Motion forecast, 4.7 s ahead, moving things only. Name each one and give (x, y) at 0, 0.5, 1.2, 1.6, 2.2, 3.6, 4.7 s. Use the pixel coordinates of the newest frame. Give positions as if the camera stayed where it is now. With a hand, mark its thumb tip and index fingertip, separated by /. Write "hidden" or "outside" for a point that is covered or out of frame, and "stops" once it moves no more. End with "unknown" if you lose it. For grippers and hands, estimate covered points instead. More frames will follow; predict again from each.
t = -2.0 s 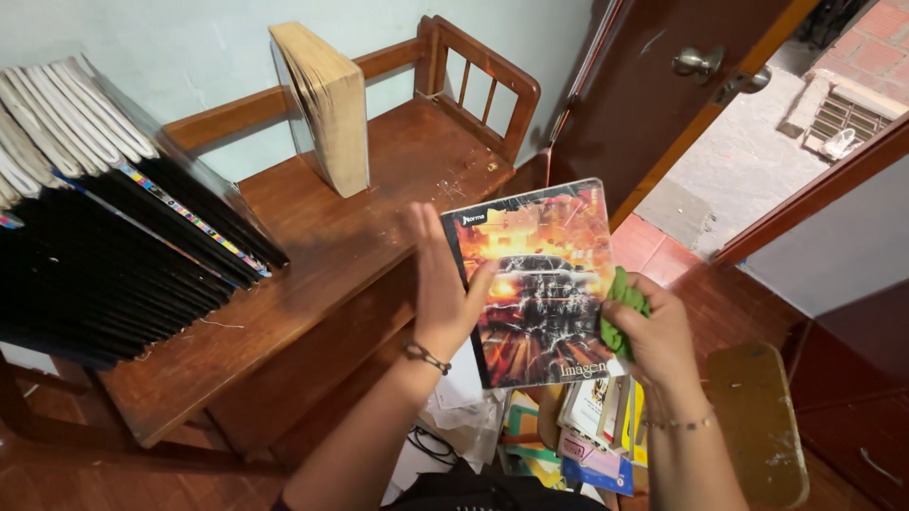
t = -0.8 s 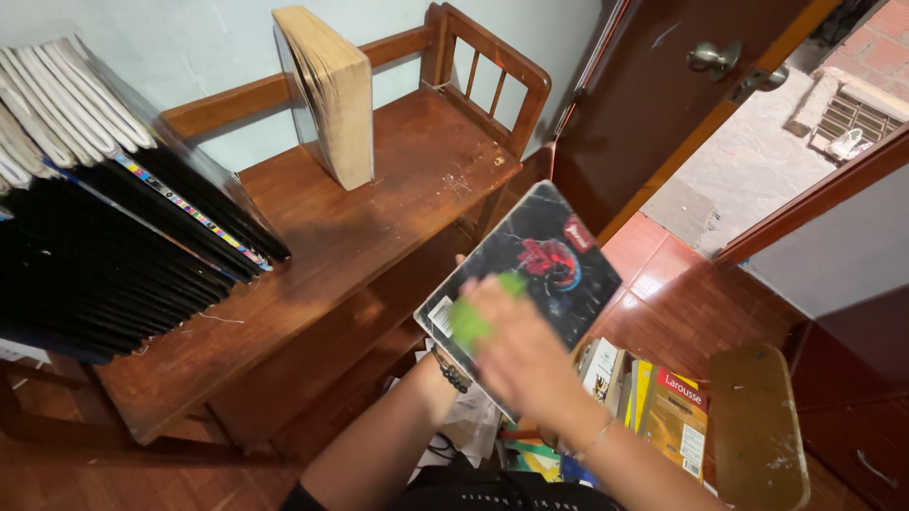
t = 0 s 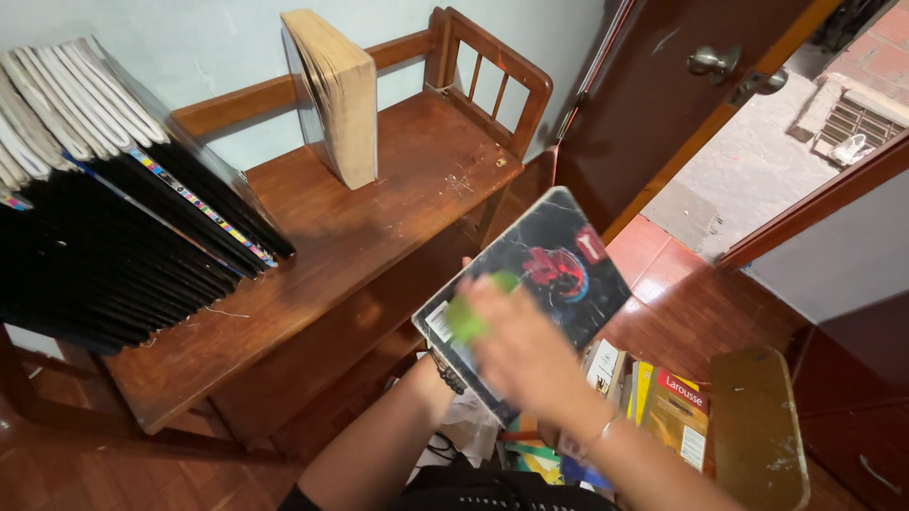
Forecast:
notebook with fiery car cover: (521, 301) (497, 320) (480, 303) (477, 286) (460, 295) (492, 284) (526, 302)
green cleaning cloth: (474, 308) (581, 248) (521, 332) (528, 318) (566, 267) (485, 306) (565, 247)
left hand: (464, 272)/(492, 252) (453, 278)/(483, 255) (409, 329)/(440, 304) (405, 331)/(436, 307) (397, 337)/(428, 311) (461, 290)/(492, 279) (462, 257)/(524, 248)
right hand: (481, 351)/(467, 319) (571, 272)/(583, 242) (526, 380)/(509, 343) (530, 360)/(520, 325) (559, 313)/(548, 275) (470, 371)/(483, 321) (542, 279)/(569, 232)

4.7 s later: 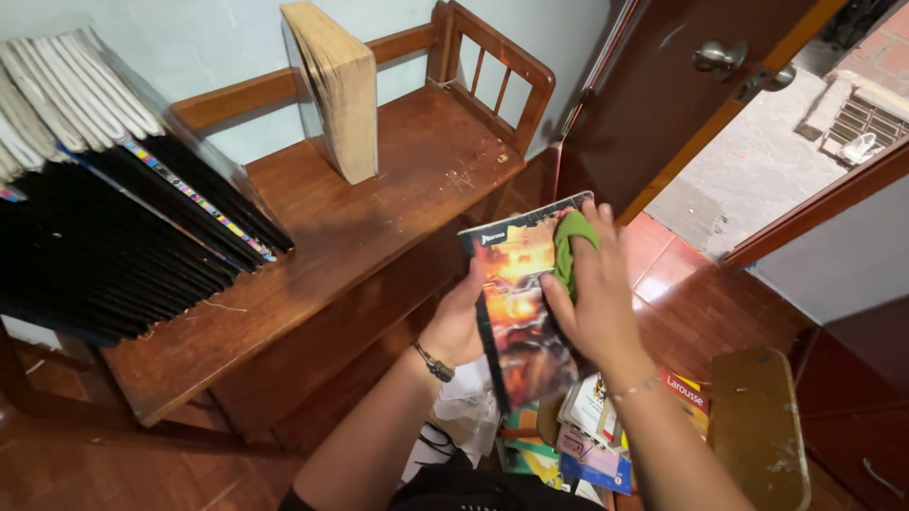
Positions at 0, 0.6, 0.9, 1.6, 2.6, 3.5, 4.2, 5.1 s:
notebook with fiery car cover: (531, 298) (534, 279) (552, 311) (554, 301) (509, 252) (244, 202) (241, 214) hidden
green cleaning cloth: (572, 244) (499, 318) (596, 261) (511, 296) (504, 385) (304, 249) (333, 271) outside
left hand: (469, 251)/(531, 244) (454, 246)/(511, 239) (478, 252)/(555, 253) (481, 250)/(533, 248) (460, 243)/(490, 226) (273, 273)/(246, 222) (288, 299)/(286, 267) (472, 454)/(484, 435)
right hand: (548, 275)/(576, 228) (498, 352)/(498, 320) (576, 295)/(587, 253) (505, 329)/(508, 291) (506, 405)/(509, 388) (292, 250)/(271, 209) (352, 286)/(324, 238) outside

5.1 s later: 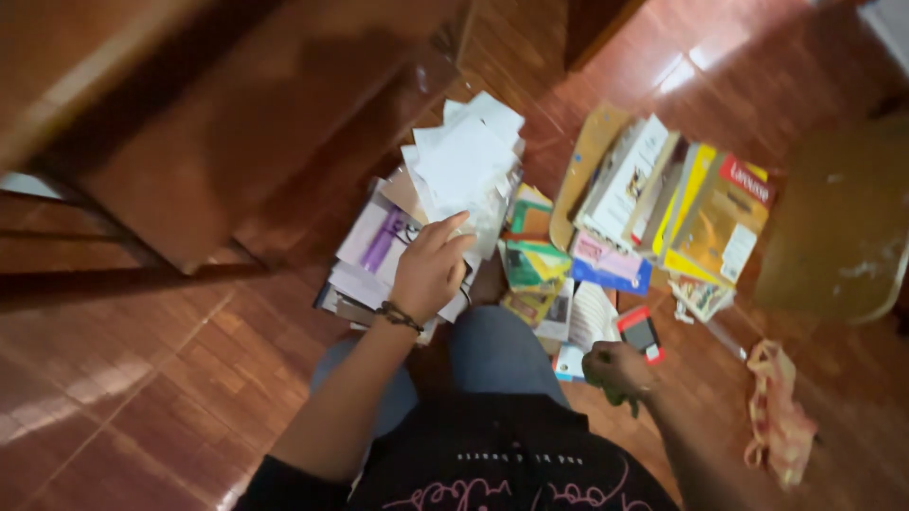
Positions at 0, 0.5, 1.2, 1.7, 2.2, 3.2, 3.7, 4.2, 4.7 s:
green cleaning cloth: (611, 379) (581, 423) (593, 404) (563, 369) (554, 352) (596, 397) (692, 475) (659, 407) (620, 311)
white printed paper sheet: (592, 315) (592, 315) (613, 363) (597, 412) stops
dark notebook with robot cover and red lettering: hidden hidden (602, 316) (602, 316) (606, 313) (623, 333) (705, 375) (727, 280) (734, 212)
notebook with green, purple and red panels: hidden hidden hidden hidden hidden (566, 377) (611, 407) (590, 309) (626, 188)
notebook with green, purple and red panels: hidden hidden hidden hidden hidden hidden (644, 393) (639, 291) (659, 195)
left hand: (457, 258)/(470, 238) (470, 316)/(480, 306) (477, 339)/(486, 331) (490, 345)/(502, 336) (470, 341)/(479, 331) (485, 348)/(494, 339) (516, 382)/(513, 368) (591, 316)/(593, 271) (624, 194)/(633, 151)
right hand: (586, 358)/(588, 369) (564, 394)/(556, 404) (616, 386)/(602, 377) (577, 349)/(578, 345) (563, 322)/(554, 333) (601, 367)/(596, 371) (700, 443)/(693, 447) (688, 378)/(677, 383) (661, 276)/(629, 285)

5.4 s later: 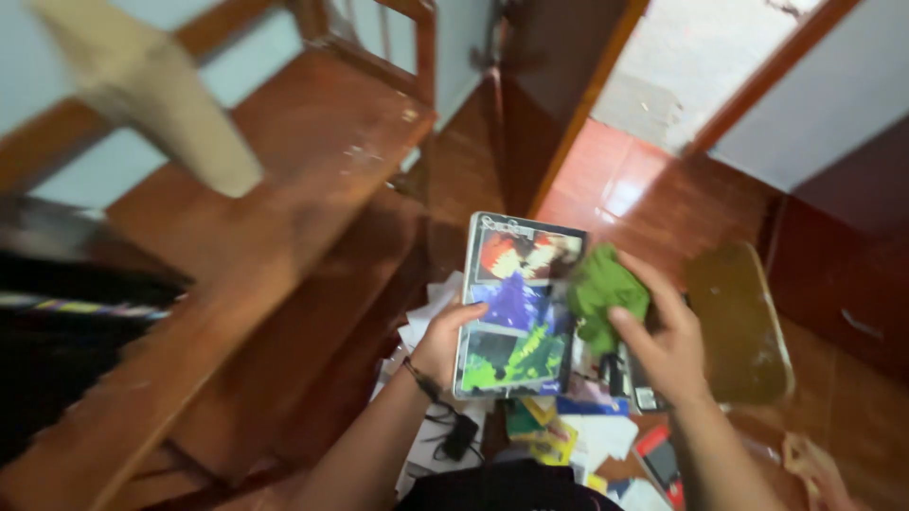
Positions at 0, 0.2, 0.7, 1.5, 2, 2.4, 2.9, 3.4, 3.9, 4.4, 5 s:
green cleaning cloth: (605, 295) (522, 254) (516, 252) (555, 294) (518, 248) (398, 212) (428, 141) (476, 71) (422, 157) (390, 191) (444, 218)
notebook with green, purple and red panels: (520, 307) (514, 301) (473, 275) (461, 271) (445, 210) (455, 189) (452, 219) (407, 211) (412, 184) (453, 188) (445, 190)
left hand: (486, 314)/(498, 278) (471, 290)/(508, 284) (431, 278)/(459, 240) (382, 265)/(398, 212) (464, 286)/(476, 242) (390, 256)/(407, 222) (342, 254)/(388, 218) (284, 242)/(365, 200) (276, 221)/(379, 188) (321, 213)/(396, 186) (304, 195)/(392, 173)
right hand: (608, 319)/(613, 271) (516, 290)/(525, 224) (514, 273)/(519, 217) (529, 235)/(517, 211) (513, 174)/(496, 151) (409, 272)/(381, 197) (414, 225)/(390, 141) (459, 160)/(459, 55) (426, 234)/(396, 183) (396, 242)/(363, 198) (439, 307)/(424, 235)

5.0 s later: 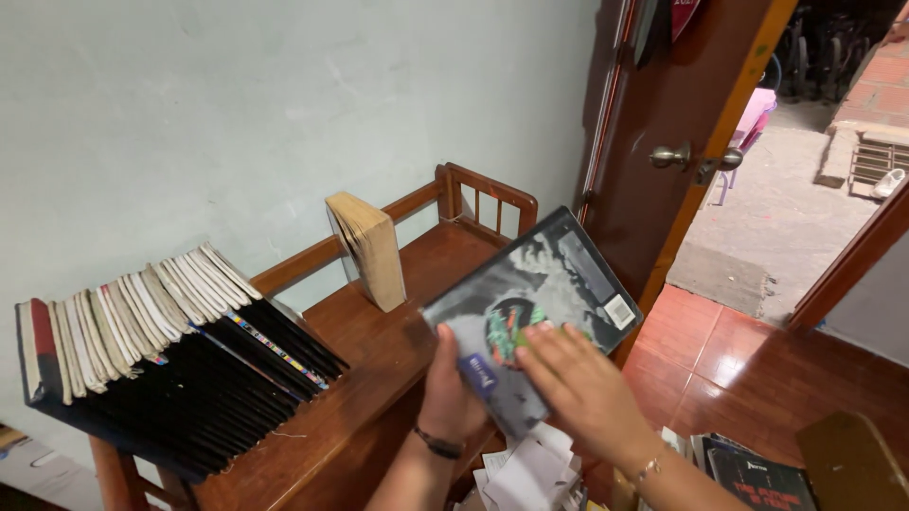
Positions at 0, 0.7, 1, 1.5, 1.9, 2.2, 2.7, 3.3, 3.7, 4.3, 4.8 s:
green cleaning cloth: (531, 338) (615, 381) (645, 301) (507, 322) (581, 277) (596, 313) (421, 371) (375, 402) (406, 396) hidden hidden
notebook with green, purple and red panels: (531, 319) (554, 317) (535, 318) (561, 316) (542, 360) (485, 334) (346, 311) (285, 351) (289, 339) stops
left hand: (436, 323)/(493, 309) (470, 335)/(484, 315) (490, 341)/(493, 331) (513, 370)/(521, 355) (517, 379)/(525, 354) (468, 384)/(461, 351) (409, 432)/(356, 379) (356, 422)/(317, 380) (358, 411)/(335, 368) (550, 446)/(541, 452) (592, 475)/(579, 478)
right hand: (530, 411)/(518, 348) (615, 329)/(607, 320) (668, 305)/(655, 280) (498, 337)/(515, 323) (582, 269)/(591, 276) (606, 253)/(574, 278) (381, 342)/(387, 325) (336, 380)/(314, 352) (394, 399)/(378, 365) (700, 504)/(740, 488) outside

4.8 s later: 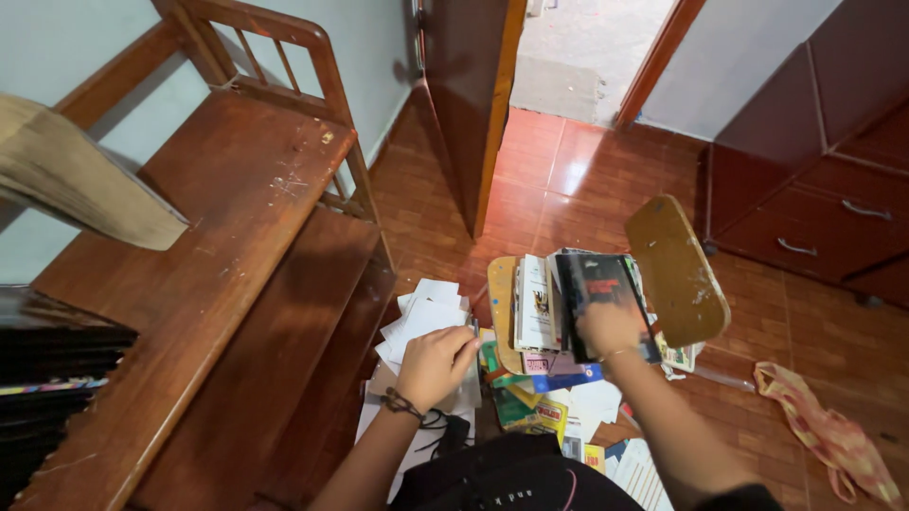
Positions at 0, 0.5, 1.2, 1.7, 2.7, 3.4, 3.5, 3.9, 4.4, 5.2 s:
green cleaning cloth: hidden (585, 330) (404, 256) (436, 290) (404, 214) (489, 271) (499, 278) (534, 301) (522, 309) (446, 267)
dark notebook with robot cover and red lettering: (605, 304) (506, 257) (492, 253) (462, 261) (463, 291) (452, 348) (448, 312) (427, 278) (417, 255) (397, 250)
left hand: (478, 340)/(467, 346) (457, 322)/(478, 279) (419, 292)/(447, 258) (387, 299)/(432, 263) (429, 295)/(439, 275) (440, 325)/(449, 307) (432, 328)/(440, 303) (434, 331)/(450, 303) (348, 294)/(401, 269) (359, 288)/(409, 253)
right hand: (584, 320)/(594, 323) (582, 272)/(560, 265) (438, 326)/(395, 279) (434, 344)/(399, 299) (425, 266)/(405, 214) (523, 173)/(523, 190) (570, 146)/(564, 159) (513, 241)/(496, 223) (505, 256)/(493, 228) (403, 318)/(377, 260)

